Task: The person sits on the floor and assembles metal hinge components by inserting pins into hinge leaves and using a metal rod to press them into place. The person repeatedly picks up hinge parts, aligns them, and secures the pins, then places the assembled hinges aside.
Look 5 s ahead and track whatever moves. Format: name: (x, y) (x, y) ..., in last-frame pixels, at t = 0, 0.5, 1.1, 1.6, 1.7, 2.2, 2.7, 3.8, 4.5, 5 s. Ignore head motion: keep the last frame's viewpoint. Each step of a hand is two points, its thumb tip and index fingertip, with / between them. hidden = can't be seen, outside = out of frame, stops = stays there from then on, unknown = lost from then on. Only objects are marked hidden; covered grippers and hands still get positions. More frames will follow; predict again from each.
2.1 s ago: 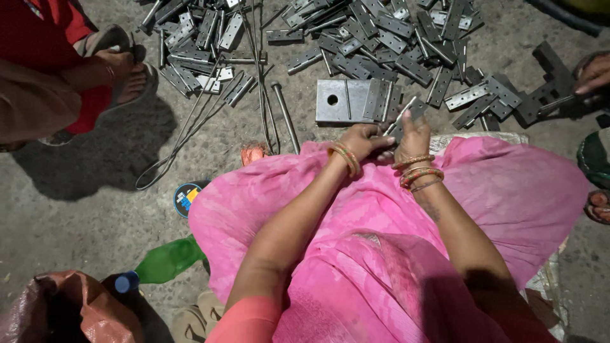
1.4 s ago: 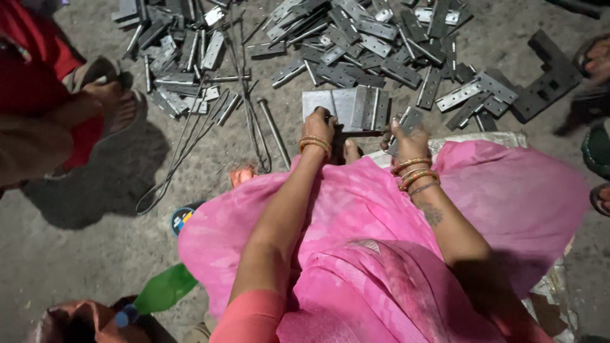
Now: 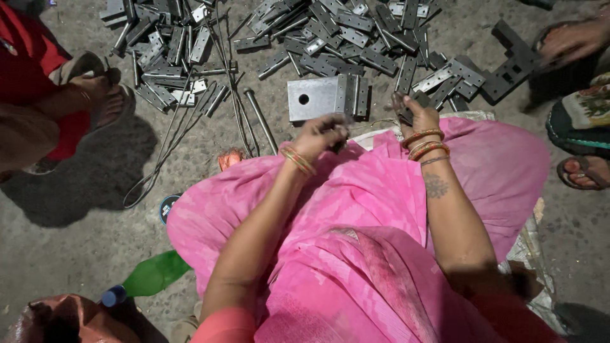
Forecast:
steel hinge with screw holes: (410, 107) (406, 104) (407, 106) (414, 101) (413, 99) (380, 81) (350, 91) (345, 96) (335, 90) (338, 91)
long steel bolt: (262, 121) (262, 121) (262, 121) (262, 121) (262, 121) (262, 121) (262, 121) (262, 121) (265, 110) (259, 106)
thin hinge pin: (345, 118) (381, 129) (379, 129) (377, 126) (377, 123) (356, 102) (341, 91) hidden hidden hidden
left hand: (345, 131)/(350, 122) (368, 146)/(377, 139) (364, 145)/(375, 139) (362, 141)/(368, 129) (359, 140)/(365, 126) (345, 121)/(349, 107) (334, 111)/(338, 100) (287, 113)/(283, 105) (272, 131)/(265, 133) (278, 127)/(273, 128)
right hand: (406, 96)/(407, 96) (401, 95)/(403, 92) (397, 97)/(402, 89) (399, 93)/(419, 80) (399, 93)/(422, 78) (364, 83)/(373, 58) (342, 92)/(335, 83) (340, 96)/(336, 89) (329, 93)/(326, 85) (333, 93)/(329, 87)

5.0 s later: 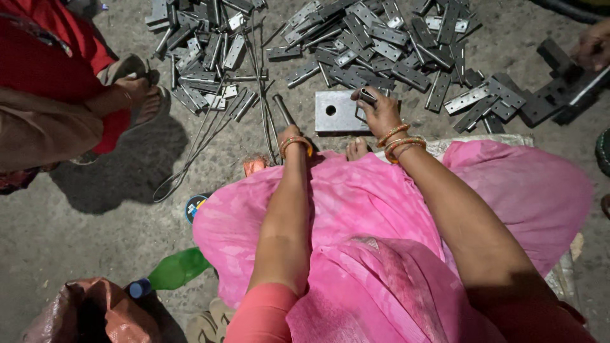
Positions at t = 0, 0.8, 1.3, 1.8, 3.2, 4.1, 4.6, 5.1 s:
steel hinge with screw holes: (365, 101) (365, 109) (361, 102) (366, 108) (365, 119) (363, 127) (406, 117) (472, 107)
long steel bolt: (285, 112) (353, 96) (349, 93) (346, 88) (290, 118) (304, 125) stops
left hand: (302, 133)/(296, 133) (344, 125)/(341, 112) (339, 122)/(335, 105) (338, 120)/(336, 105) (306, 125)/(300, 121) (355, 139)/(360, 135) (356, 123)/(363, 126) (385, 122)/(367, 118)
right hand: (359, 103)/(356, 97) (357, 108)/(354, 99) (356, 103)/(353, 95) (363, 109)/(356, 97) (364, 106)/(361, 108) (367, 123)/(363, 122) (425, 108)/(423, 115) (470, 97)/(483, 90)

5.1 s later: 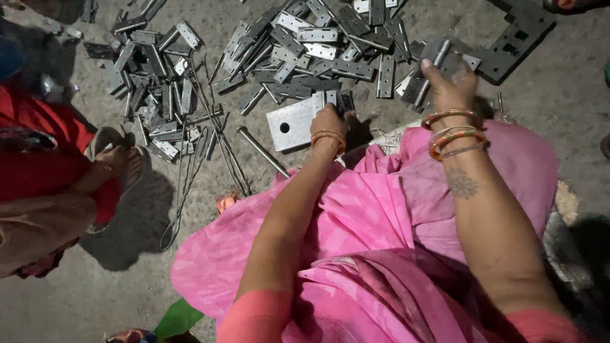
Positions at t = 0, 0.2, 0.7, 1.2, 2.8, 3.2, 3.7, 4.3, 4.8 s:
steel hinge with screw holes: (432, 74) (414, 80) (405, 86) (412, 75) (419, 87) (522, 92) hidden hidden hidden
assembled steel hinge: (336, 101) (336, 101) (365, 77) (435, 64) (419, 83) (527, 99) hidden hidden hidden
assembled steel hinge: (319, 102) (319, 102) (323, 105) (326, 107) (418, 87) (525, 101) hidden hidden hidden
left hand: (354, 113)/(335, 113) (347, 117)/(336, 116) (353, 83)/(352, 86) (337, 123)/(313, 108) (365, 135)/(361, 117) (282, 144)/(280, 139) (284, 135)/(283, 132) (296, 144)/(292, 136) (301, 138)/(299, 135)
right hand: (425, 65)/(438, 53) (411, 72)/(417, 58) (414, 62)/(395, 67) (421, 67)/(431, 56) (424, 70)/(421, 68) (544, 77)/(540, 61) unknown

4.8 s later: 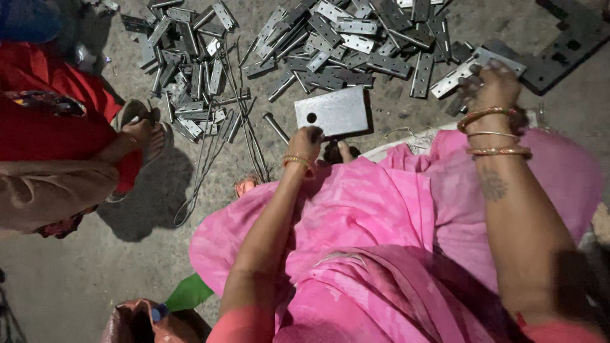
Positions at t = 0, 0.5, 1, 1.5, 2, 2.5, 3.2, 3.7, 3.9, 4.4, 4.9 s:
dark steel hinge leaf: hidden hidden hidden (359, 49) (380, 81) (373, 91) (354, 93) (363, 144) (372, 140) (367, 127) (383, 91)
shiny steel hinge leaf: (453, 79) (453, 79) (453, 79) (453, 79) (453, 79) (453, 79) (413, 79) (342, 116) (348, 122) (334, 116) (334, 106)
left hand: (324, 132)/(322, 128) (349, 89)/(353, 79) (352, 82)/(355, 81) (362, 60)/(358, 51) (361, 92)/(362, 90) (448, 97)/(445, 93) (389, 96)/(394, 97) (339, 135)/(342, 135) (351, 134)/(355, 138) (344, 116)/(349, 122) (366, 103)/(361, 95)
right hand: (483, 63)/(493, 52) (528, 48)/(535, 42) (597, 46)/(602, 44) (483, 61)/(473, 57) (384, 93)/(390, 77) (365, 105)/(368, 87) (356, 105)/(362, 90) (371, 144)/(365, 130) (380, 140)/(375, 120) (373, 127)/(372, 107) (384, 89)/(378, 67)

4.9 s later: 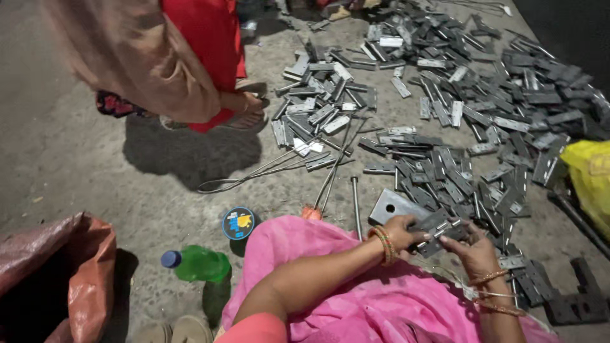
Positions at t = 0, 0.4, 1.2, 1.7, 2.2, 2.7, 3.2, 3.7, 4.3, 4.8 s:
dark steel hinge leaf: (442, 239) (436, 232) (437, 248) (421, 244) (423, 244) (428, 247) (447, 247) (436, 242) (435, 241) (445, 246)
shiny steel hinge leaf: (429, 225) (424, 228) (426, 232) (416, 233) (415, 229) (422, 236) (440, 245) (435, 238) (434, 238) (443, 242)
left hand: (428, 237)/(421, 228) (428, 234)/(424, 223) (413, 242)/(415, 240) (403, 244)/(399, 247) (401, 236)/(403, 232) (410, 243)/(411, 231) (428, 262)/(434, 242) (411, 239)/(407, 226) (409, 248)/(414, 242) (418, 245)/(423, 241)
right hand: (443, 238)/(447, 220) (438, 238)/(441, 230) (436, 247)/(440, 235) (418, 238)/(429, 232) (418, 237)/(424, 228) (421, 239)/(427, 232) (437, 238)/(435, 236) (433, 238)/(432, 231) (435, 238)/(434, 228) (445, 239)/(446, 232)

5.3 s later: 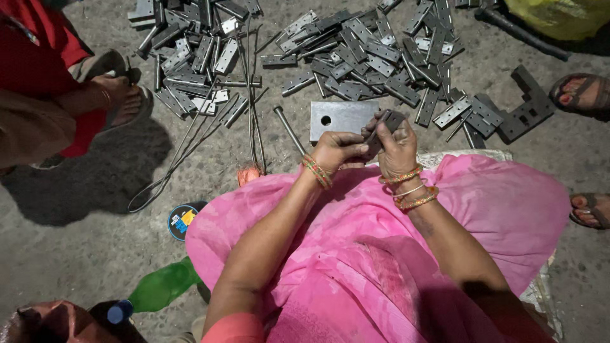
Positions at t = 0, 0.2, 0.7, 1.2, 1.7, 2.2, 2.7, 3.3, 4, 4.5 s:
dark steel hinge leaf: (384, 130) (383, 131) (356, 126) (361, 126) stops
shiny steel hinge leaf: (381, 128) (380, 129) (354, 124) (361, 126) stops
thin hinge pin: hidden hidden hidden (327, 139) (326, 139) (327, 138) (329, 140) (316, 128) (313, 129) (318, 135)
grey steel hinge leaf: (452, 112) (452, 112) (452, 112) (452, 112) (452, 112) (452, 112) (452, 112) (452, 112) (452, 112) (463, 106)
left hand: (364, 146)/(367, 139) (366, 146)/(368, 138) (339, 140)/(339, 133) (338, 137)/(335, 129) (337, 137)/(335, 131) (337, 137)/(337, 132) (338, 140)/(338, 134) (328, 135)/(331, 137) (323, 136)/(327, 139) (326, 142)/(332, 146)
right hand: (380, 123)/(380, 114) (380, 123)/(381, 115) (348, 125)/(348, 125) (351, 122)/(358, 114) (406, 119)/(407, 110) (454, 131)/(459, 127) (448, 132)/(452, 133) (333, 157)/(337, 141) (446, 124)/(456, 128) (440, 122)/(457, 121)

